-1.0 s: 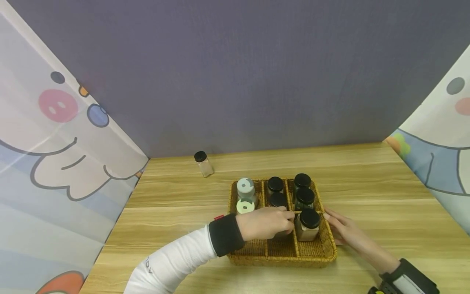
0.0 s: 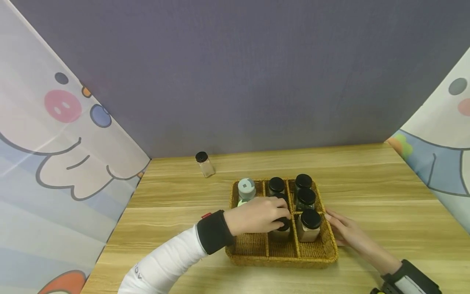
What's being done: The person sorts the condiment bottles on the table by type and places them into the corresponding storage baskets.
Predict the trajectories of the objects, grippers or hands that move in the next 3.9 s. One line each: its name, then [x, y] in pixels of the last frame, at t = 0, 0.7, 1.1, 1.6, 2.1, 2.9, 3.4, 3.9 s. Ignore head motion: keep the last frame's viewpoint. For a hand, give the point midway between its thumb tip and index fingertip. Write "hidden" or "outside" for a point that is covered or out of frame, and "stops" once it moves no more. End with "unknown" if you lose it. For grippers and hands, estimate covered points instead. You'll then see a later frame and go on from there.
left hand: [288, 227] [261, 193] [250, 186] [237, 179] [227, 171] [215, 164] [211, 161] [210, 161]

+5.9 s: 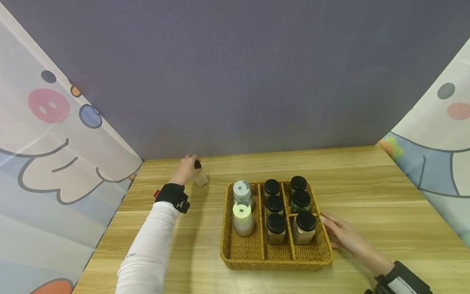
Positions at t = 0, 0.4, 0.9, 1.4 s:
small glass jar of pale powder with black lid: [200, 174] [200, 177] [205, 174] [213, 169]
left hand: [198, 166] [198, 169] [205, 166] [214, 161]

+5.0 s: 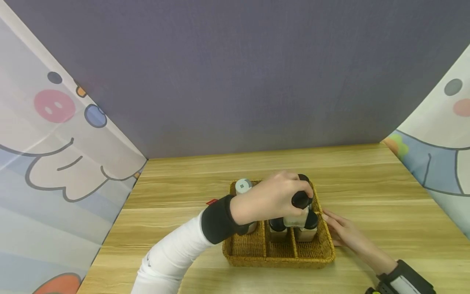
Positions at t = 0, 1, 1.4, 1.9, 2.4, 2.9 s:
small glass jar of pale powder with black lid: [297, 211] [313, 235] [315, 241] [318, 244] [319, 247] [319, 249]
left hand: [311, 208] [328, 233] [328, 241] [331, 247] [330, 251] [330, 255]

